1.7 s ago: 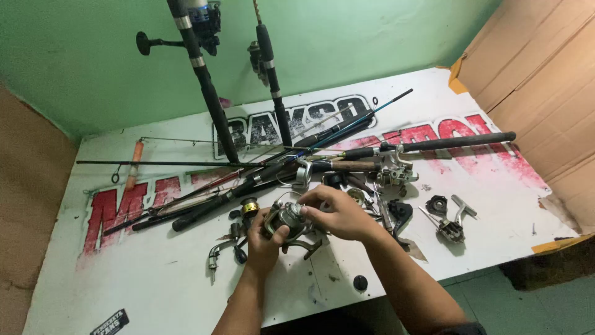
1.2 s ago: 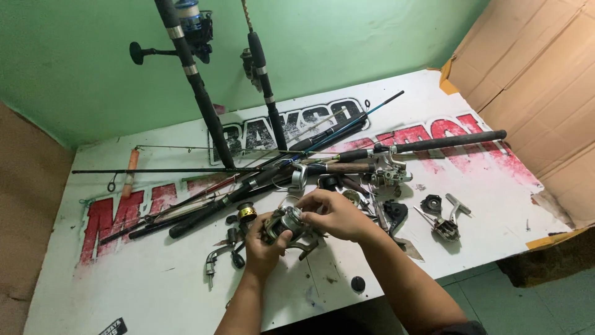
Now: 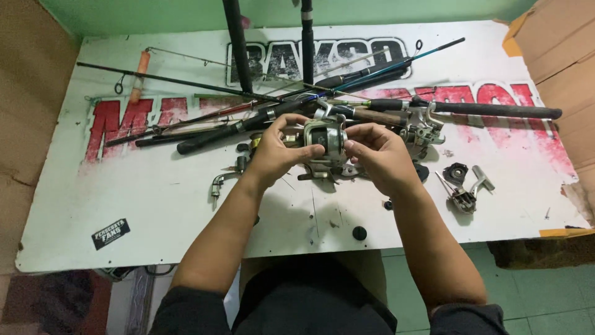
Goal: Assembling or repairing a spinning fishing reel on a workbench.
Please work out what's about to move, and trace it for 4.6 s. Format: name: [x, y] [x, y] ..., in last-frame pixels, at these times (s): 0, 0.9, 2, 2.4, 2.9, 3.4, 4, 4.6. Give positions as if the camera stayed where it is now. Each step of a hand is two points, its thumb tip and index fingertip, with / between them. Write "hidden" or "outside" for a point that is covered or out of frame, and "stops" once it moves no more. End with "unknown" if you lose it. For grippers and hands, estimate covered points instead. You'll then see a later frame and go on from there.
silver spinning reel body: [311, 142] [301, 142] [286, 116] [286, 120] [289, 124] [283, 122] [281, 121] [288, 126]
black and silver reel spool: [328, 140] [321, 145] [305, 115] [305, 121] [308, 122] [302, 121] [301, 122] [307, 125]
silver drag knob: [345, 140] [336, 147] [321, 116] [317, 119] [321, 121] [319, 123] [315, 121] [322, 125]
left hand: [326, 151]/[311, 121] [314, 139]/[304, 134] [301, 117]/[286, 100] [300, 123]/[291, 111] [304, 129]/[291, 111] [299, 127]/[286, 108] [295, 124]/[288, 112] [305, 135]/[289, 108]
right hand: [346, 144]/[346, 131] [336, 150]/[339, 143] [321, 112]/[320, 110] [321, 123]/[319, 109] [325, 131]/[323, 117] [323, 122]/[321, 118] [318, 126]/[314, 116] [326, 123]/[320, 119]

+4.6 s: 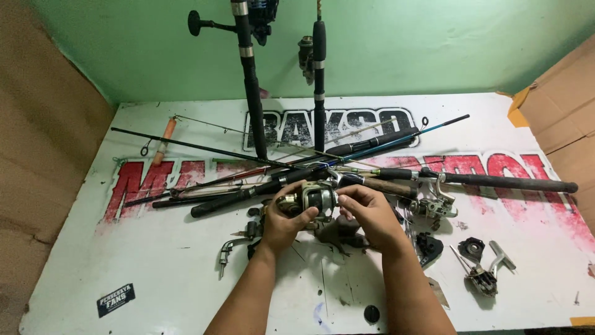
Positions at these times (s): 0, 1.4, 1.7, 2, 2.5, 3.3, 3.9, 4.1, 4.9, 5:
right hand: [341, 198]/[334, 193] [339, 211]/[337, 195] [338, 204]/[335, 201] [342, 199]/[335, 196] [336, 207]/[332, 189] [342, 202]/[337, 199] [345, 203]/[339, 197] [342, 207]/[337, 195] [336, 207]/[333, 197] [335, 207]/[332, 198]

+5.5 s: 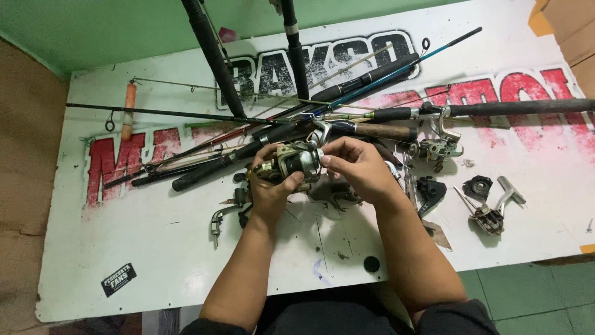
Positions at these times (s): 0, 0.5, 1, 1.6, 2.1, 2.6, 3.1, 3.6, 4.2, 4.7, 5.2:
silver spinning reel body: [282, 165] [278, 160] [281, 157] [281, 155] [277, 156] [275, 154] [275, 156] [274, 157] [281, 155] stops
black and silver reel spool: [302, 163] [297, 157] [301, 155] [301, 153] [297, 154] [295, 153] [295, 155] [294, 156] [303, 153] stops
left hand: [305, 174]/[282, 146] [304, 171]/[283, 143] [305, 168]/[286, 142] [303, 162]/[285, 139] [298, 161]/[285, 138] [296, 161]/[282, 136] [296, 162]/[282, 139] [295, 165]/[283, 138] [301, 164]/[284, 138] [301, 165]/[282, 140] [306, 167]/[285, 142]
right hand: [324, 161]/[320, 153] [328, 150]/[323, 149] [319, 165]/[316, 151] [321, 161]/[318, 141] [318, 165]/[311, 145] [316, 164]/[308, 145] [317, 164]/[307, 146] [313, 167]/[306, 147] [321, 157]/[314, 137] [322, 159]/[314, 145] [323, 164]/[317, 147]

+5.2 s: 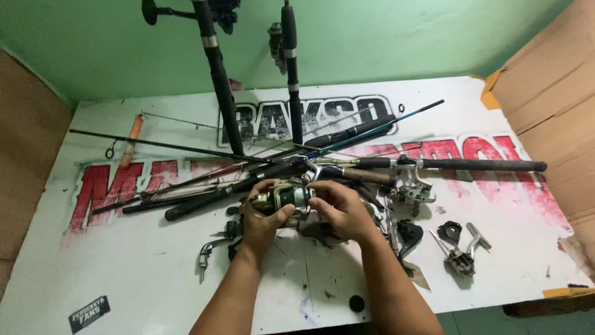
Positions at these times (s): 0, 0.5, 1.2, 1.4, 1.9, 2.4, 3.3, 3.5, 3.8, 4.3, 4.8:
silver spinning reel body: [276, 198] [277, 206] [273, 206] [274, 206] [271, 202] [267, 200] [274, 201] [276, 201] [267, 194] [273, 209] [278, 214]
black and silver reel spool: [295, 197] [296, 205] [291, 203] [292, 204] [291, 200] [287, 198] [295, 198] [306, 197] [359, 176] [348, 179] [332, 187]
silver drag knob: [311, 195] [311, 202] [309, 201] [309, 201] [309, 198] [321, 205] [316, 208] stops
left hand: [297, 207]/[280, 184] [298, 217]/[276, 188] [292, 213]/[276, 190] [292, 213]/[275, 190] [292, 207]/[278, 187] [290, 204]/[274, 185] [288, 205]/[277, 185] [291, 204]/[282, 184] [271, 193]/[256, 181] [287, 209]/[266, 206] [293, 214]/[271, 209]
right hand: [313, 205]/[309, 190] [314, 211]/[310, 196] [306, 214]/[306, 187] [310, 207]/[309, 190] [311, 205]/[308, 195] [316, 203]/[317, 187] [301, 213]/[304, 180] [304, 208]/[310, 178] [374, 172]/[362, 158] [363, 171]/[352, 155] [346, 179]/[337, 162]

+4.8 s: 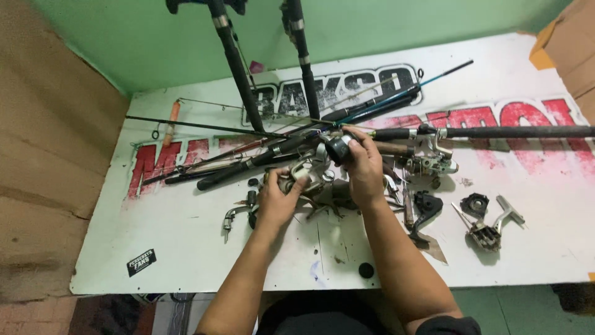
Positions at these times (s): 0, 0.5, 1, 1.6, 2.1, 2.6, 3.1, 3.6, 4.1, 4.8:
silver spinning reel body: [294, 180] [300, 183] [306, 195] stops
black and silver reel spool: [339, 149] [334, 153] [312, 159] [294, 155] [299, 153] [298, 164] [298, 169] stops
gray-brown cleaning rag: [336, 194] [336, 194] [336, 194] [339, 187] [343, 165] [319, 172] [317, 175] [321, 185] [318, 173] [318, 178]
left hand: [306, 178]/[288, 175] [299, 194]/[285, 185] [322, 179]/[313, 147] [300, 161]/[293, 143] [304, 164]/[293, 134] [309, 167]/[307, 143] [305, 167]/[314, 155] [310, 169]/[311, 158] [316, 182]/[315, 156] [300, 179]/[303, 148]
right hand: [352, 139]/[345, 124] [345, 145]/[339, 130] [321, 158]/[320, 148] [341, 199]/[335, 182] [356, 165]/[356, 150] [315, 170]/[308, 158] [316, 170]/[308, 159] [311, 183]/[304, 173] [315, 169]/[310, 162] [320, 181]/[310, 173]

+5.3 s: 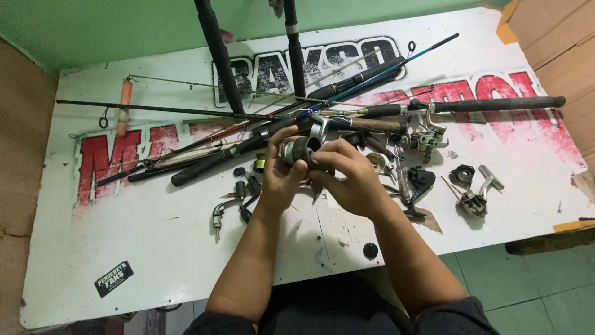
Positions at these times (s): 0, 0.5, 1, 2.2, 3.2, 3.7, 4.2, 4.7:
black and silver reel spool: [299, 151] [298, 154] [303, 157] [297, 146] [300, 151] [310, 154] stops
gray-brown cleaning rag: [320, 167] [318, 163] [334, 172] [322, 154] [322, 167] [336, 161] [337, 162] [340, 154]
left hand: [302, 164]/[293, 130] [303, 162]/[302, 139] [308, 165]/[306, 140] [299, 152]/[302, 135] [305, 154]/[304, 136] [327, 170]/[315, 141] [327, 171]/[315, 140] [329, 175]/[318, 142]
right hand: [311, 170]/[309, 159] [320, 161]/[312, 155] [332, 168]/[319, 162] [318, 154]/[320, 146] [317, 175]/[308, 159] [331, 162]/[322, 159] [329, 163]/[322, 156] [334, 151]/[328, 142]

